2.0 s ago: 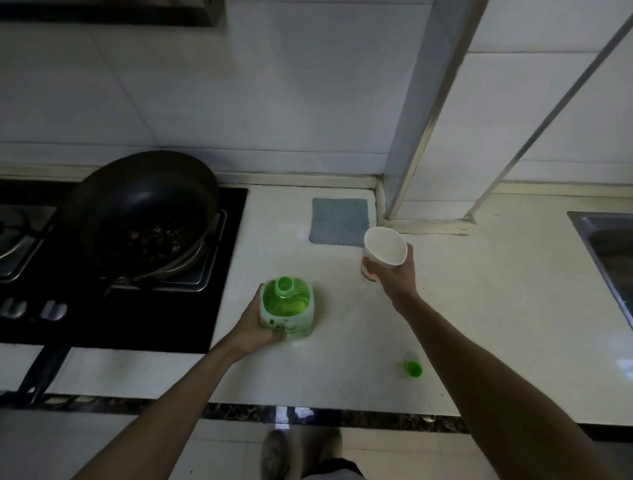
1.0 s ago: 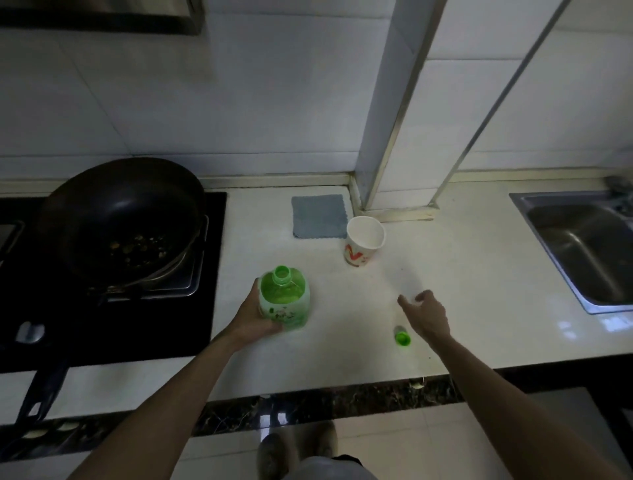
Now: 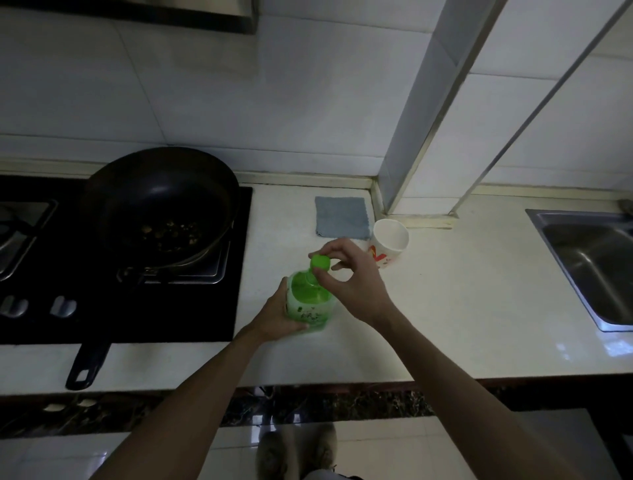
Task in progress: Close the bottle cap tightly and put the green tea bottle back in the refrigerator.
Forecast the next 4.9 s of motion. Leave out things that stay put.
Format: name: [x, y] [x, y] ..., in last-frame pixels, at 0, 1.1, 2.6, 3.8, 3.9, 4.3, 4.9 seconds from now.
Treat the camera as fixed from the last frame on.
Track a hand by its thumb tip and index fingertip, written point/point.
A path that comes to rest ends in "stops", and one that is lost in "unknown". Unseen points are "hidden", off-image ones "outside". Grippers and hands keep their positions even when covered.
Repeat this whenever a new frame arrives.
green tea bottle: [310, 299] [313, 301] [310, 302] [314, 299] [314, 288] [306, 192] [62, 32]
green bottle cap: [320, 263] [315, 272] [315, 273] [318, 273] [318, 259] [313, 127] outside
left hand: [312, 327]/[304, 279] [312, 327]/[298, 286] [312, 328]/[299, 286] [315, 330]/[305, 282] [316, 322]/[306, 275] [269, 205]/[289, 201] outside/[57, 109]
right hand: [315, 270]/[321, 257] [302, 276]/[341, 273] [301, 276]/[307, 252] [307, 313]/[314, 268] [306, 303]/[316, 257] [304, 198]/[312, 140] outside

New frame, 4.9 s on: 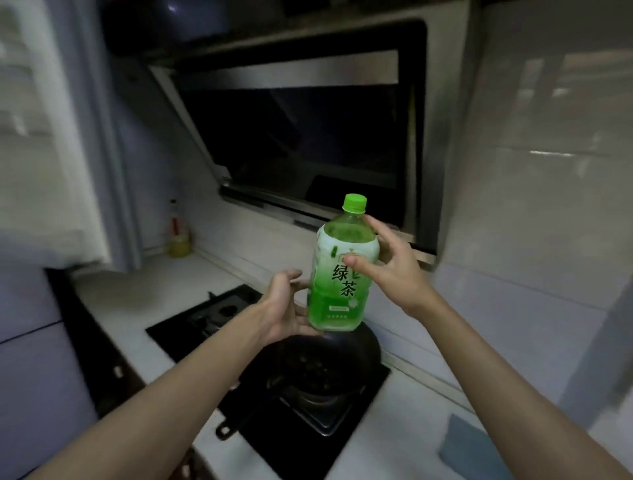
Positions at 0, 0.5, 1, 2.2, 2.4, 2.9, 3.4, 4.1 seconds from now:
green tea bottle: [342, 270] [108, 260] outside outside outside outside outside outside
green bottle cap: [355, 203] [96, 173] outside outside outside outside outside outside
left hand: [300, 277]/[320, 288] [37, 276]/[77, 289] outside outside outside outside outside outside
right hand: [345, 259]/[356, 217] [85, 240]/[99, 191] outside outside outside outside outside outside

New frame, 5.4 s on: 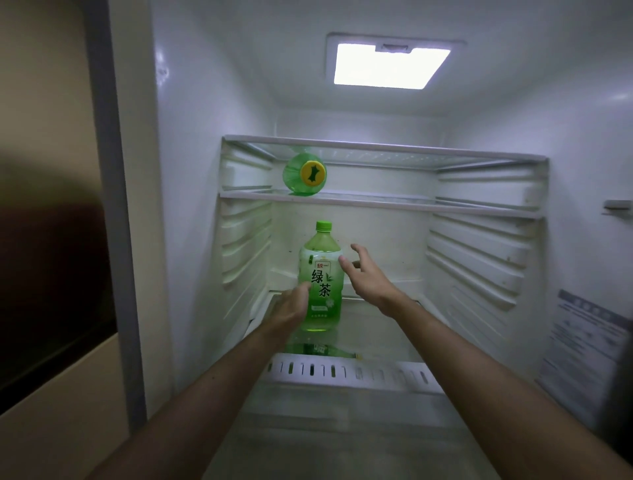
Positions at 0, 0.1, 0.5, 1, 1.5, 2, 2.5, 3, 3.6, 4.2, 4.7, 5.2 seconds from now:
left hand: [310, 282]/[328, 297] [317, 285]/[317, 306] [327, 338]/[304, 329] [316, 423]/[288, 390] outside unknown
right hand: [339, 256]/[350, 243] [342, 264]/[354, 251] [357, 322]/[369, 298] [401, 424]/[409, 385] outside unknown

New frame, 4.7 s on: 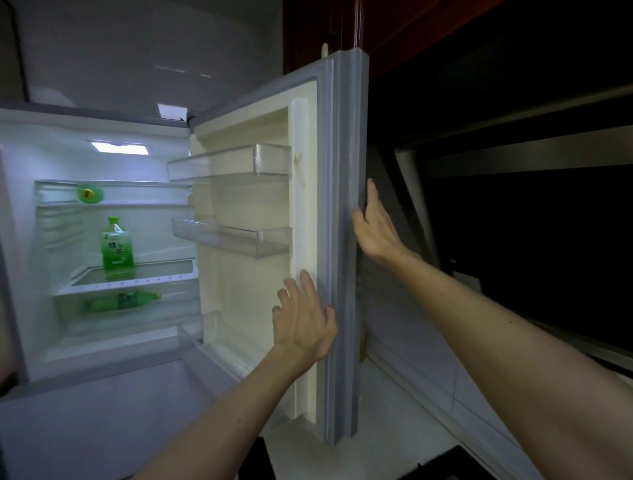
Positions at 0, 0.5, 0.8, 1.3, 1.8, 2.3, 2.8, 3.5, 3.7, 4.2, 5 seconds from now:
upper refrigerator door: [272, 247] [271, 247] [263, 251] [236, 252] [172, 256] [146, 255] [122, 238] [116, 236] [119, 230] [117, 222] [110, 217]
left hand: [327, 302]/[300, 269] [322, 299]/[300, 259] [293, 301]/[270, 260] [202, 305]/[173, 267] [75, 309]/[24, 272] outside outside outside outside outside outside
right hand: [356, 206]/[373, 179] [343, 193]/[365, 171] [315, 187]/[335, 159] [203, 148]/[238, 102] [35, 163]/[77, 94] outside outside outside outside outside outside

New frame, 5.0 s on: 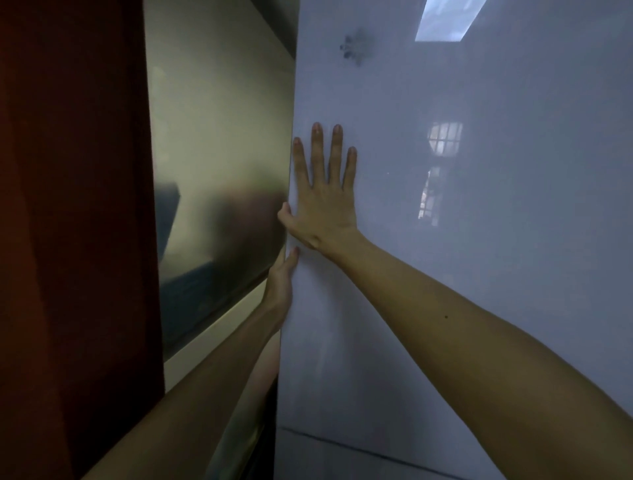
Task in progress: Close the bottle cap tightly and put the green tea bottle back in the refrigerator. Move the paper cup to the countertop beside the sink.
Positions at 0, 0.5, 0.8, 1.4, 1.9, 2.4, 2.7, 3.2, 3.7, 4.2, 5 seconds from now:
upper refrigerator door: [475, 223] [470, 224] [472, 225] [494, 265] stops
left hand: [299, 244]/[302, 238] [299, 244]/[306, 241] [300, 246]/[306, 243] [327, 293]/[300, 271] [348, 385]/[317, 342] outside/[279, 458] outside unknown
right hand: [286, 203]/[303, 138] [285, 203]/[304, 139] [286, 205]/[305, 141] [344, 252]/[361, 203] [397, 356]/[400, 297] outside/[426, 406] outside unknown

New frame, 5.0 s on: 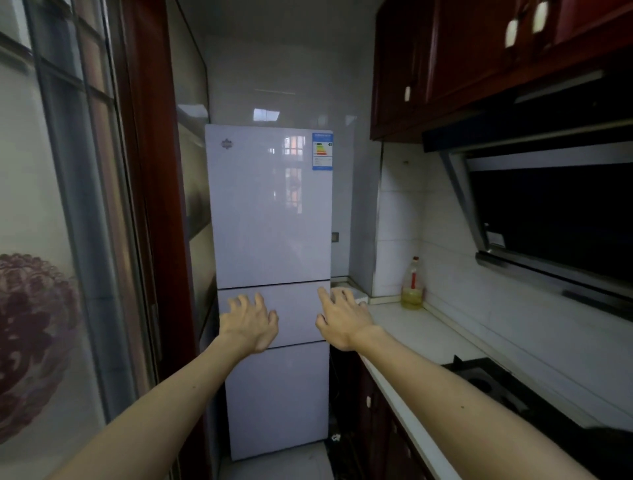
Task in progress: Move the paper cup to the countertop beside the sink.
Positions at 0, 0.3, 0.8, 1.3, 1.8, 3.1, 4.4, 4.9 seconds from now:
left hand: [271, 310]/[256, 301] [306, 337]/[290, 331] [457, 360]/[439, 351] outside unknown
right hand: [321, 312]/[323, 285] [362, 339]/[366, 306] [530, 387]/[533, 348] outside unknown

